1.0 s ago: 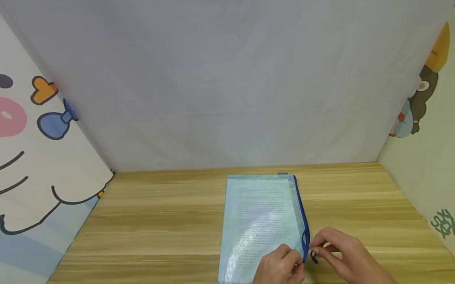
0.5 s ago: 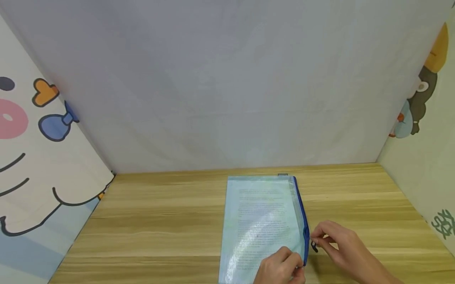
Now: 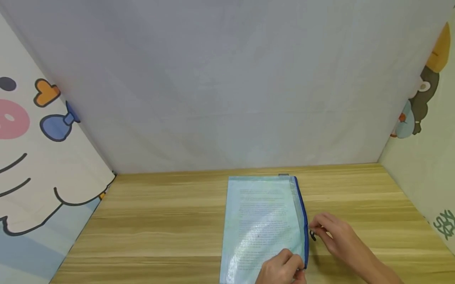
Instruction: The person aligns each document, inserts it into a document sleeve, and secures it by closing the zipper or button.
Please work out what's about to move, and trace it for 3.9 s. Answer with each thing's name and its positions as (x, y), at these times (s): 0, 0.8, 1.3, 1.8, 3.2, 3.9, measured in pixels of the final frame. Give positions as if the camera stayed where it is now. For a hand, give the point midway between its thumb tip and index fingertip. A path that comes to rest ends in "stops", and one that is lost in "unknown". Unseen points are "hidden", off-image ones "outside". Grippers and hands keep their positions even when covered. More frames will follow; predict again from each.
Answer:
left hand: (292, 263) (294, 264) (293, 263) (298, 266) (295, 263) (301, 273)
right hand: (303, 223) (297, 211) (296, 206) (298, 199) (289, 181) (290, 171)

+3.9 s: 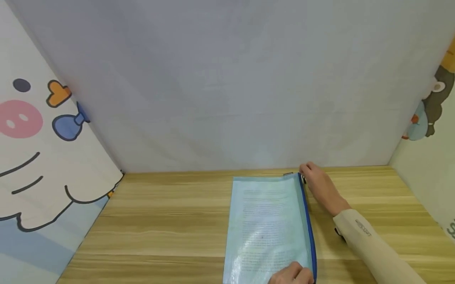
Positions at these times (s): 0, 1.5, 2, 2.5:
left hand: (307, 276) (317, 279) unknown
right hand: (296, 172) (292, 174) (291, 181) (291, 187)

